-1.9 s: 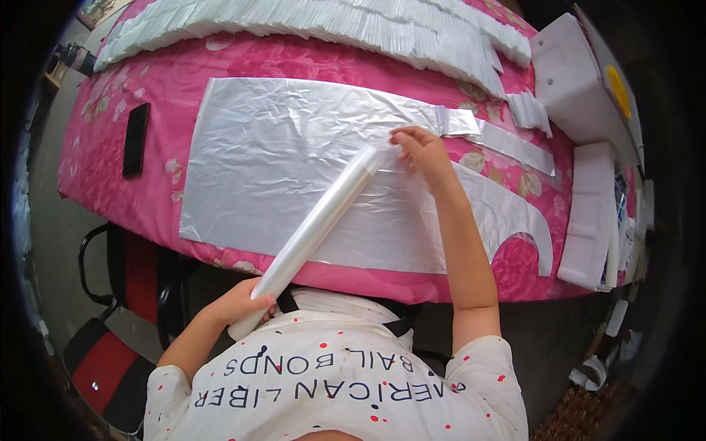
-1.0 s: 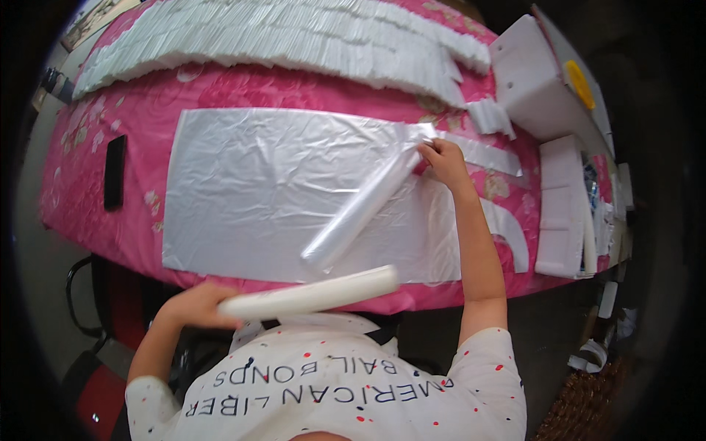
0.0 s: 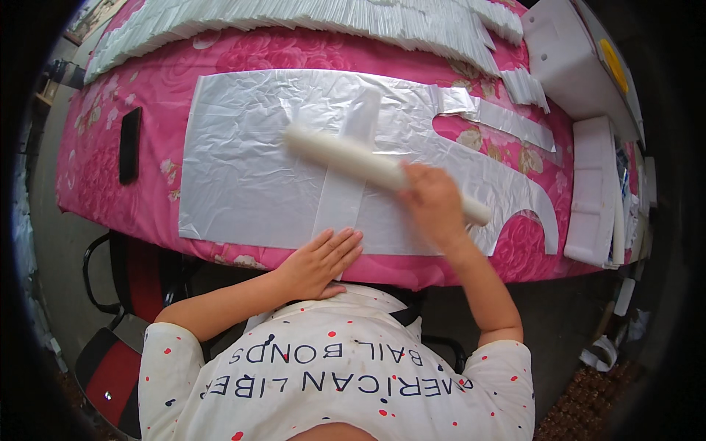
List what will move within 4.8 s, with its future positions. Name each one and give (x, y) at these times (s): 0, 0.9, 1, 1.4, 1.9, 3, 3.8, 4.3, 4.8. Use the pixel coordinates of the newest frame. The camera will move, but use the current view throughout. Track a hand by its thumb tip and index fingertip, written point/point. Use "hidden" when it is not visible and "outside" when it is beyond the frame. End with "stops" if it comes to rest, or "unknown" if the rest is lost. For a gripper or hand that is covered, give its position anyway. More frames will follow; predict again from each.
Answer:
white plastic pipe: (384, 172) (371, 110) stops
white plastic apron: (345, 187) (346, 192) (345, 196) (345, 204) (354, 160) (350, 208) (355, 183) (302, 272) (302, 291)
left hand: (346, 290)/(356, 247) (322, 275)/(344, 259) (320, 277)/(342, 263) (324, 263)/(335, 216) (340, 210)/(340, 164) (322, 237)/(344, 212) (373, 223)/(356, 159) (297, 280)/(311, 249) (296, 298)/(316, 280)
right hand: (405, 195)/(405, 164) (387, 121)/(374, 92) (382, 166)/(358, 142) (360, 235)/(351, 218) (361, 185)/(366, 199) (371, 229)/(356, 216) (363, 194)/(371, 203) (360, 261)/(362, 238) (326, 283)/(318, 269)

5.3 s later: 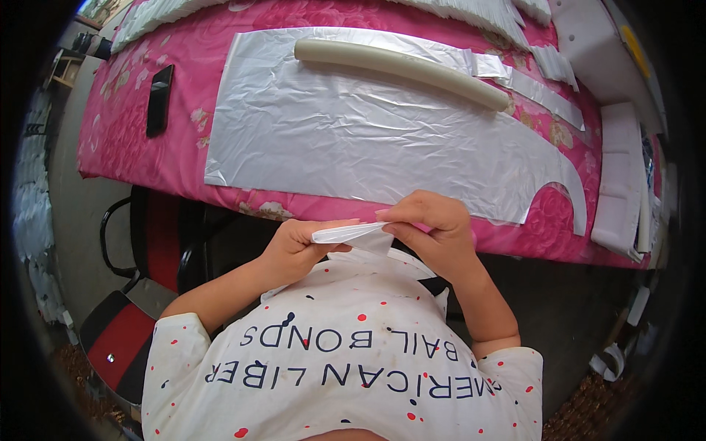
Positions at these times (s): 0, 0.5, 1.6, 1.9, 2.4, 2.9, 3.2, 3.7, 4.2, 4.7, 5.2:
white plastic apron: (353, 236) (356, 249) (584, 79) (564, 79) hidden hidden hidden hidden hidden hidden hidden
small stack of folded white aprons: (554, 65) (554, 65) (554, 65) (553, 64) (548, 56) (520, 93) (453, 151) (453, 161) (442, 170) (540, 64) (559, 5)
left hand: (336, 240)/(355, 229) (336, 256)/(362, 235) (528, 76)/(517, 80) (552, 59)/(537, 67) (554, 62)/(548, 77) (480, 123)/(484, 39) (435, 179)/(442, 108) (436, 193)/(447, 114) (430, 194)/(444, 150) (430, 190)/(432, 125) (426, 193)/(429, 138)
right hand: (385, 234)/(379, 214) (388, 248)/(380, 233) (591, 95)/(594, 90) (562, 82)/(569, 80) (541, 73)/(551, 71) (530, 109)/(524, 96) (467, 168)/(463, 134) (433, 197)/(504, 144) (451, 196)/(457, 150) (550, 86)/(554, 71) (567, 8)/(568, 9)

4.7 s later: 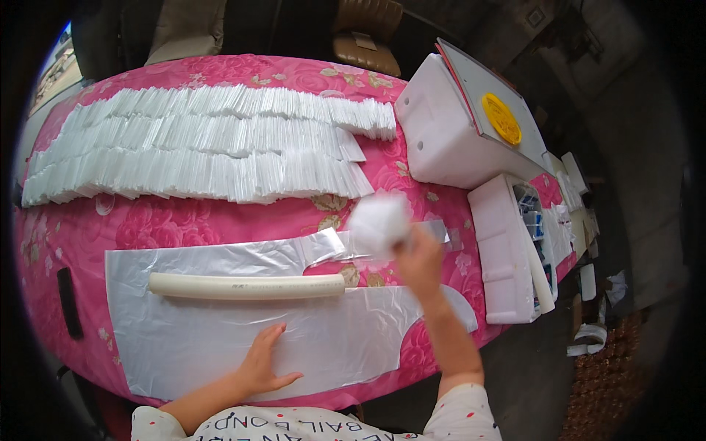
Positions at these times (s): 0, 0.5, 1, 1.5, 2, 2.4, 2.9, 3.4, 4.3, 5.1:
white plastic pipe: (245, 288) (245, 288) (245, 288) (245, 288) (245, 288) (245, 288) (246, 281) (271, 334) (296, 339) (300, 347)
small stack of folded white aprons: (379, 223) (411, 105) (403, 120) (397, 121) (390, 128) (390, 128) (390, 128) hidden hidden hidden
white plastic apron: (254, 316) (254, 316) (254, 316) (254, 316) (254, 316) (254, 316) (254, 316) (254, 316) (297, 316) (278, 330)
left hand: (300, 376)/(282, 329) (299, 377)/(284, 337) (296, 373)/(288, 340) (294, 372)/(290, 343) (287, 387)/(292, 366) (269, 408)/(270, 388) (257, 389)/(253, 360) (296, 376)/(284, 336) (316, 379)/(311, 345) (316, 375)/(319, 356)
right hand: (393, 243)/(396, 223) (420, 105)/(422, 105) (402, 120)/(410, 125) (399, 117)/(414, 118) (382, 431)/(365, 435) outside (297, 307)/(295, 278) (397, 318)/(400, 297) (463, 304)/(466, 296) (304, 394)/(305, 387)

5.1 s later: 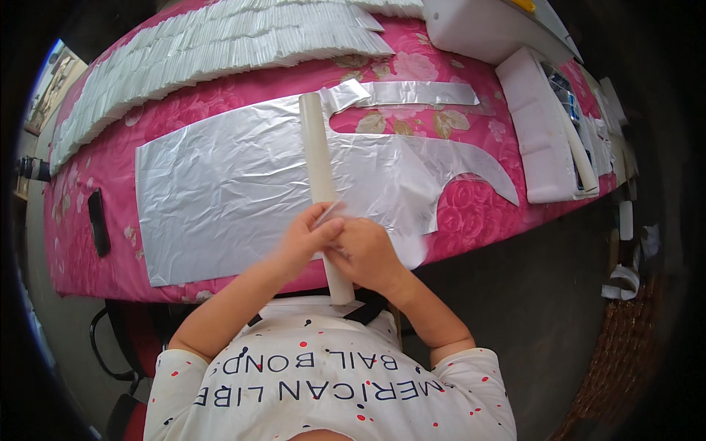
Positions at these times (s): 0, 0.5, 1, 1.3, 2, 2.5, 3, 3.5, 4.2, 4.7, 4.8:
white plastic pipe: (322, 193) (322, 193) (322, 193) (324, 195) (325, 196) (326, 190) (326, 190) (326, 190) (300, 200) (185, 229) (176, 233)
white plastic apron: (303, 193) (285, 188) (258, 195) (247, 195) (244, 193) (244, 185) (242, 185) (238, 190) (306, 177) (203, 206) (197, 209)
left hand: (338, 222)/(343, 207) (293, 218)/(297, 218) (184, 228)/(188, 227) (152, 227)/(145, 208) (316, 214)/(310, 175) (318, 213)/(313, 175) (322, 208)/(314, 174) (299, 196)/(292, 162) (233, 125)/(246, 123) (157, 289)/(161, 274) (174, 299)/(167, 283)
right hand: (325, 248)/(326, 238) (414, 198)/(417, 184) (415, 200)/(425, 187) (323, 285)/(349, 274) (314, 146)/(335, 164) (464, 69)/(456, 60) (168, 179)/(167, 156) (208, 231)/(196, 196) (279, 224)/(267, 190) (204, 233)/(188, 211) (189, 240)/(170, 218)

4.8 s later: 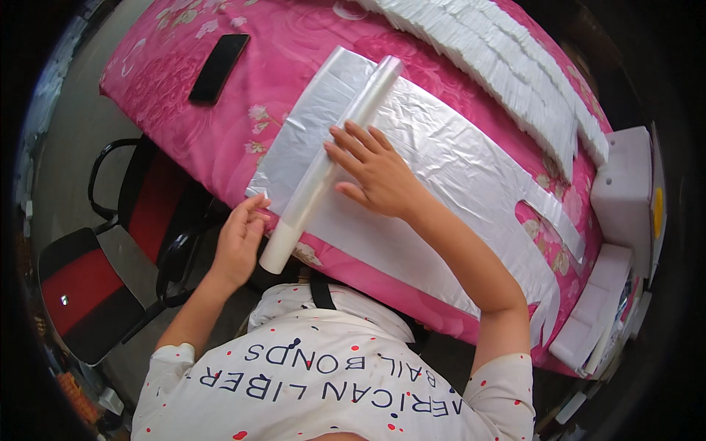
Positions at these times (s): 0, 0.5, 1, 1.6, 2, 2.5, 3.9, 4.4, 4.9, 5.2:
white plastic pipe: (325, 165) (304, 154) (384, 209) (368, 242) (354, 253) (395, 300) (513, 242) (468, 195) (484, 174) (484, 174)
white plastic apron: (335, 147) (313, 129) (407, 190) (398, 230) (432, 212) (457, 218) (441, 218) (425, 224) (430, 236) (428, 238)
left hand: (260, 221)/(261, 196) (279, 251)/(293, 219) (352, 250)/(354, 241) (322, 281)/(330, 288) (306, 293)/(313, 294) (315, 291)/(333, 265) (385, 301)/(419, 267) (375, 294)/(410, 284) (374, 297)/(400, 297) (385, 281)/(418, 255)
right hand: (337, 185)/(332, 146) (298, 104)/(324, 89) (413, 162)/(423, 160) (470, 186)/(463, 187) (513, 177)/(508, 179) (532, 179)/(528, 177) (509, 260)/(527, 239) (469, 208)/(477, 181) (423, 278)/(414, 253) (423, 272)/(424, 255)

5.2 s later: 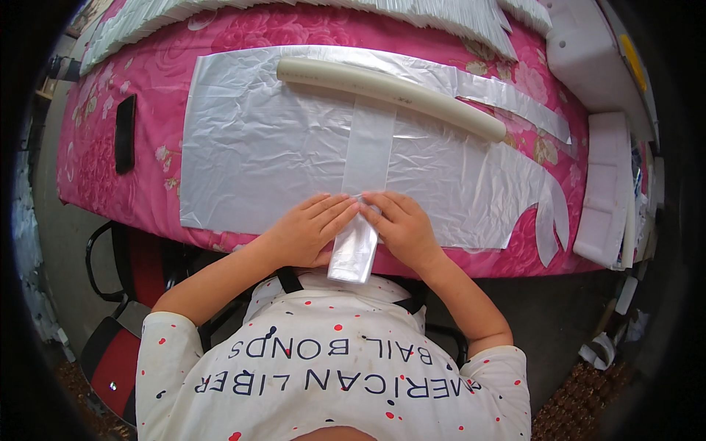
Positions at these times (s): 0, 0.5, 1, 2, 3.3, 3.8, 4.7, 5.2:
white plastic pipe: (395, 92) (395, 92) (395, 92) (395, 92) (395, 92) (395, 92) (385, 130) (403, 166)
white plastic apron: (363, 187) (373, 149) (374, 151) (368, 167) (301, 248) (361, 206) (531, 74) (531, 74)
left hand: (339, 249)/(357, 209) (362, 211)/(363, 158) (362, 200)/(368, 159) (351, 175)/(338, 138) (295, 265)/(312, 228) (307, 270)/(322, 226) (370, 199)/(378, 145) (412, 229)/(431, 186)
right hand: (376, 224)/(366, 206) (379, 173)/(386, 188) (385, 187)/(387, 155) (383, 176)/(386, 187) (352, 260)/(349, 230) (388, 198)/(390, 190) (427, 189)/(438, 160) (526, 211)/(539, 191)

